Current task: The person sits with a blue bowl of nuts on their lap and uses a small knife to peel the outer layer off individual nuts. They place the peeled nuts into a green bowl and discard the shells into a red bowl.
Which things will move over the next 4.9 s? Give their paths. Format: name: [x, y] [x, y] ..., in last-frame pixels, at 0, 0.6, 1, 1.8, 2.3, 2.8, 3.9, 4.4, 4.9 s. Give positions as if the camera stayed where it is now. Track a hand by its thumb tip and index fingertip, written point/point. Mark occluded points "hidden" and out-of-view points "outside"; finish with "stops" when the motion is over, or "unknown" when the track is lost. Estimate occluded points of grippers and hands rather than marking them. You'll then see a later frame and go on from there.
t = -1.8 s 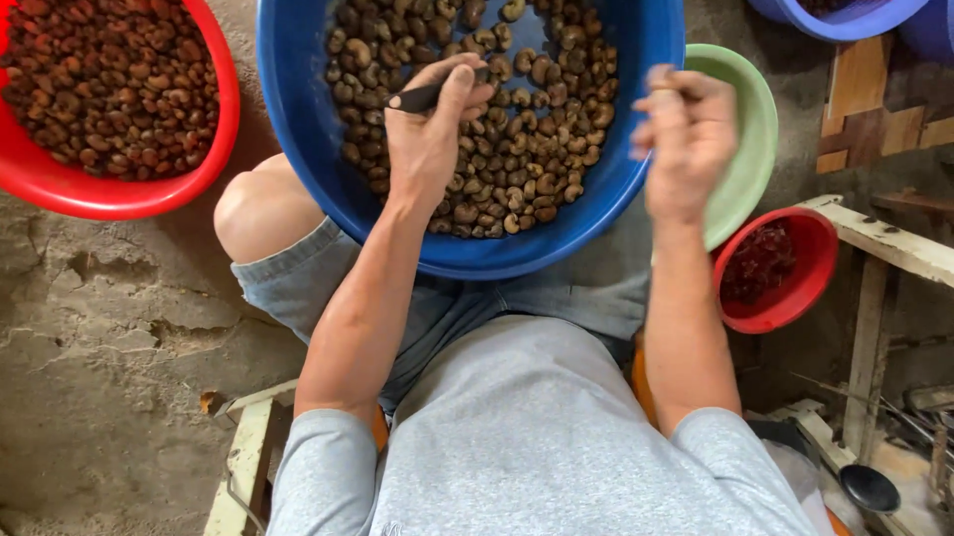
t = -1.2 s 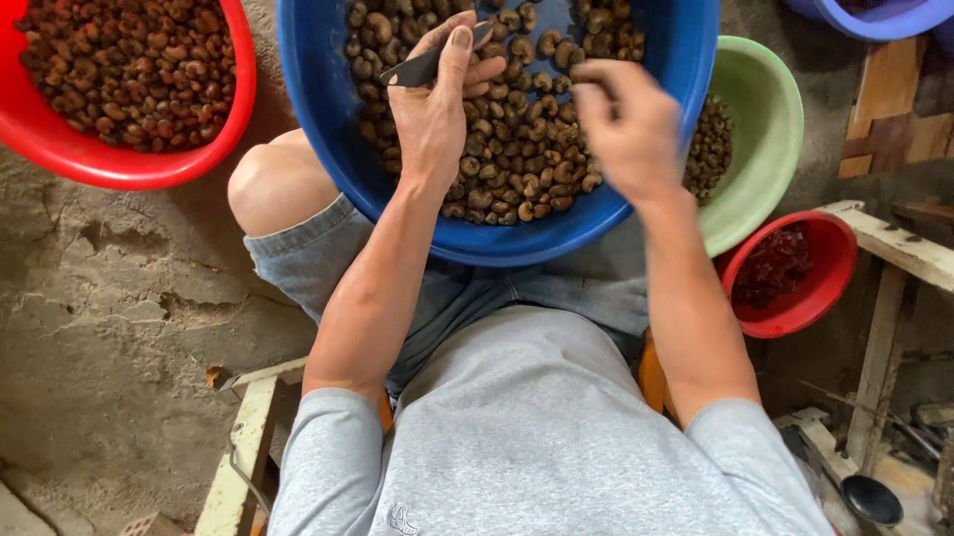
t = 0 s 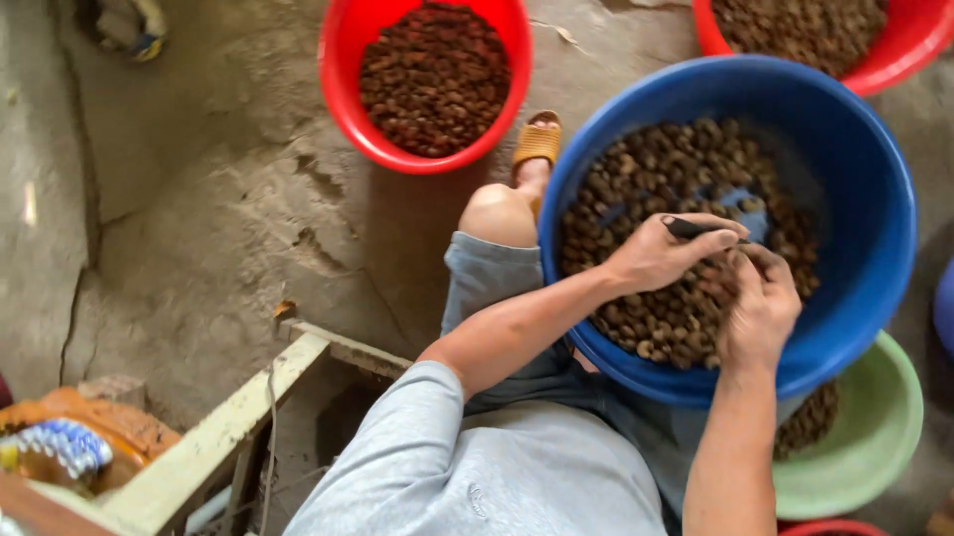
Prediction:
small black-handled knife: [701, 232] [711, 223] [720, 229] [694, 217] [685, 235] [686, 219] [719, 241] stops
brown cashew nut: [738, 250] [741, 251] [756, 251] [908, 325] [873, 434] hidden hidden hidden hidden
left hand: [726, 240]/[744, 236] [734, 239]/[753, 235] [745, 243]/[764, 241] [727, 220]/[738, 219] [722, 244]/[730, 241] [720, 223]/[728, 212] [761, 246]/[775, 238] [758, 254]/[774, 245] [753, 254]/[771, 245]
right hand: [745, 258]/[746, 250] [741, 256]/[749, 254] [761, 265]/[766, 252] [892, 333]/[923, 328] [861, 440]/[882, 442] [797, 274]/[813, 261] [739, 261]/[740, 239] [748, 269]/[749, 254] [754, 272]/[755, 262]

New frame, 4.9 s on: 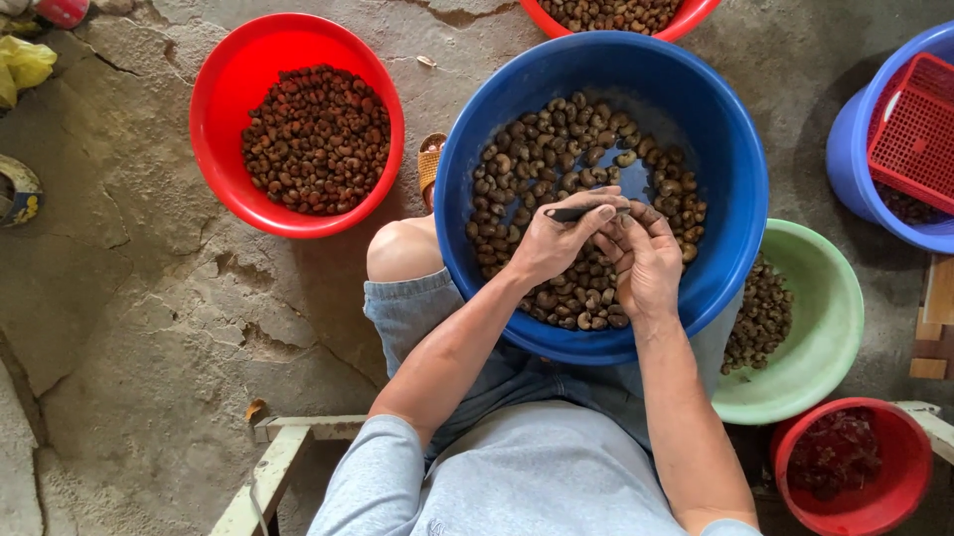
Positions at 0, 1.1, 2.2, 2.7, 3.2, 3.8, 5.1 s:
small black-handled knife: [581, 213] [578, 211] [583, 220] [554, 193] [556, 198] [573, 203] [570, 205]
brown cashew nut: [626, 213] [628, 217] [635, 232] [792, 276] hidden hidden hidden
left hand: [607, 209]/[622, 195] [609, 205]/[624, 197] [613, 213]/[632, 208] [577, 190]/[586, 176] [584, 198]/[589, 183] [604, 201]/[605, 187] [596, 200]/[608, 191]
right hand: [630, 220]/[629, 211] [629, 226]/[634, 217] [641, 243]/[668, 211] [788, 287]/[806, 277] [645, 213]/[650, 190] [620, 209]/[621, 203] [625, 222]/[639, 211]

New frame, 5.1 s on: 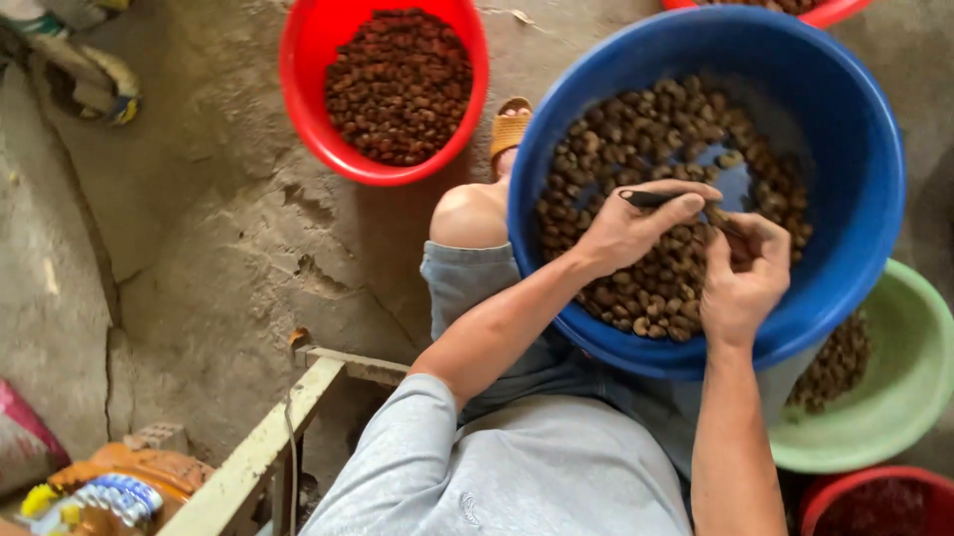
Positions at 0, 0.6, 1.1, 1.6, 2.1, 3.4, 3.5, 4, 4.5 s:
brown cashew nut: [714, 217] [718, 221] [720, 226] [722, 228] [737, 229] hidden hidden hidden hidden
left hand: [695, 201]/[710, 193] [692, 207]/[715, 198] [696, 214]/[722, 205] [697, 217]/[724, 208] [712, 212]/[721, 204] [677, 195]/[690, 174] [678, 194]/[690, 177] [704, 223]/[718, 220] [703, 218]/[709, 207]
right hand: [718, 230]/[738, 221] [719, 232]/[735, 222] [716, 232]/[726, 219] [717, 237]/[728, 225] [737, 238]/[742, 230] [665, 248]/[680, 211] [663, 253]/[673, 214] [703, 234]/[695, 223] [714, 232]/[713, 208]

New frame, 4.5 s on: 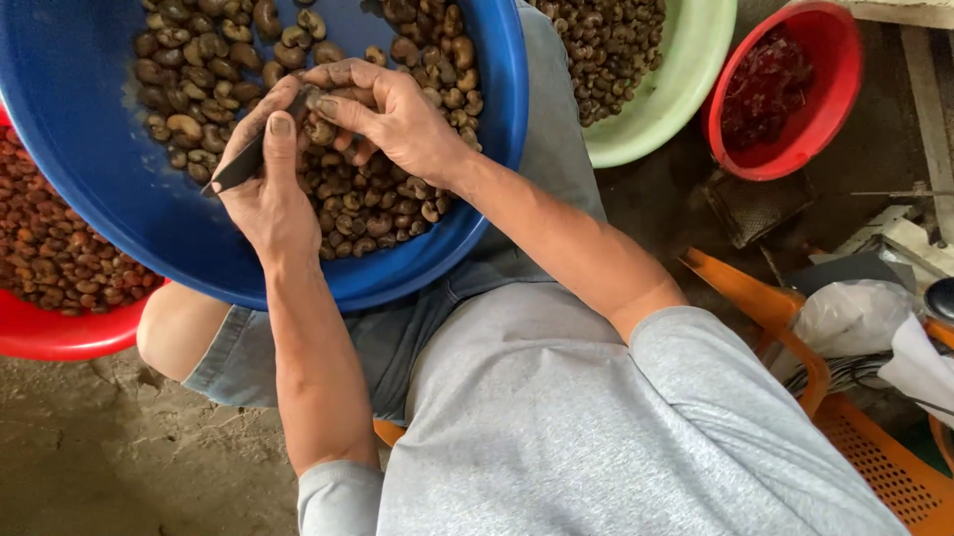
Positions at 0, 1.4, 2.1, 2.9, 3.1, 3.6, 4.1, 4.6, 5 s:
small black-handled knife: [258, 149] [248, 152] [245, 140] [289, 127] [285, 134] [287, 137] [278, 147] [272, 152] [280, 155]
brown cashew nut: [315, 98] [602, 8] hidden hidden hidden hidden hidden hidden hidden
brown cashew nut: hidden hidden hidden [336, 78] [340, 78] [344, 90] [358, 92] [366, 82] [374, 79]
left hand: [282, 123]/[281, 99] [269, 127]/[266, 98] [262, 116]/[258, 83] [314, 116]/[304, 87] [312, 120]/[298, 92] [312, 118]/[311, 88] [296, 131]/[311, 100] [283, 142]/[302, 102] [287, 138]/[305, 100]
right hand: [324, 110]/[306, 79] [606, 17]/outside [381, 175]/[353, 158] [339, 85]/[326, 56] [350, 85]/[335, 62] [348, 102]/[339, 73] [368, 98]/[365, 78] [377, 87]/[381, 85] [384, 83]/[377, 98]

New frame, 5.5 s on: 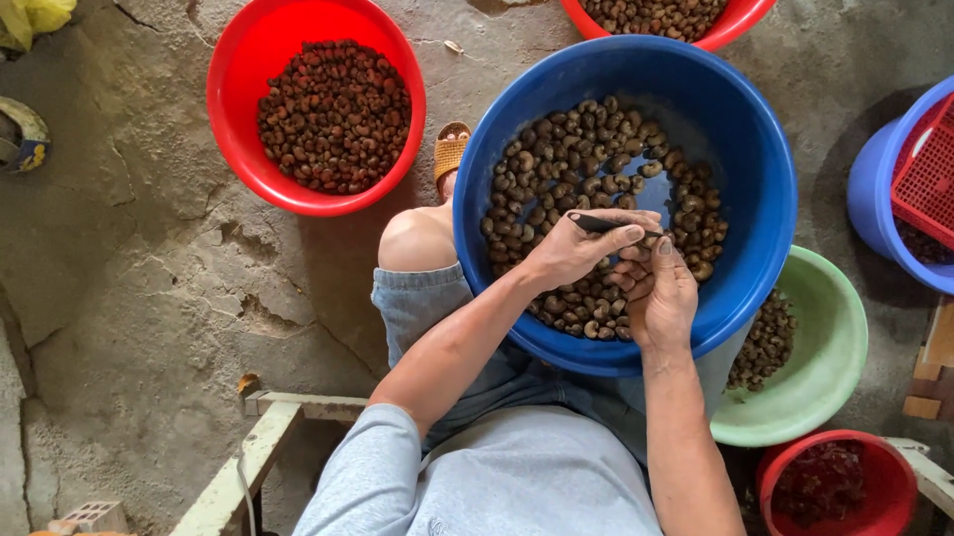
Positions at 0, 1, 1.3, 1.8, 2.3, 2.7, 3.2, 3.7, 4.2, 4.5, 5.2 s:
small black-handled knife: [610, 225] [609, 225] [585, 204] [591, 211] [594, 207] [597, 209] [597, 217] [611, 223] stops
brown cashew nut: [665, 238] [666, 239] [768, 258] hidden hidden hidden hidden hidden hidden hidden hidden
brown cashew nut: hidden hidden hidden hidden hidden hidden [636, 263] [651, 233] [644, 235] stops
left hand: [636, 228]/[655, 221] [637, 225]/[654, 221] [613, 203]/[625, 198] [618, 210]/[629, 204] [615, 205]/[626, 197] [616, 208]/[626, 199] [623, 214]/[633, 206] [632, 225]/[648, 216] [634, 224]/[646, 215] [638, 223]/[649, 214] [636, 227]/[649, 222]
right hand: [670, 245]/[641, 244] [667, 246]/[643, 243] [759, 265]/[770, 253] [763, 299]/[769, 282] [607, 304]/[613, 277] [612, 308]/[624, 285] [647, 267]/[638, 254] [655, 241]/[662, 233] [644, 243]/[651, 234] stops

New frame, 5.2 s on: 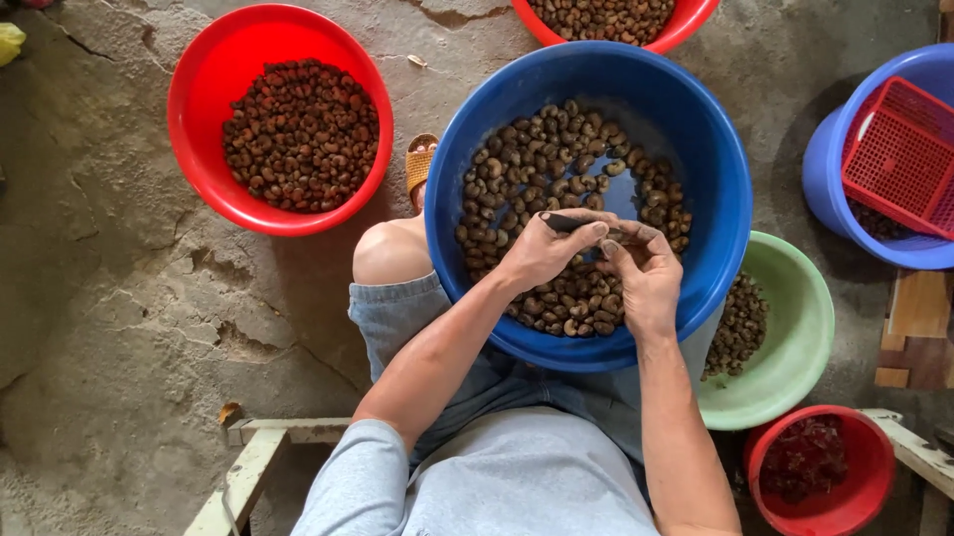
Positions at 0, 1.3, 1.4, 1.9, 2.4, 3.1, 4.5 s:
right hand: [610, 243]/[622, 228] [620, 243]/[634, 221] [623, 243]/[638, 223] [614, 252]/[640, 221] [616, 251]/[638, 222] [621, 236]/[629, 226] [624, 236]/[617, 225]

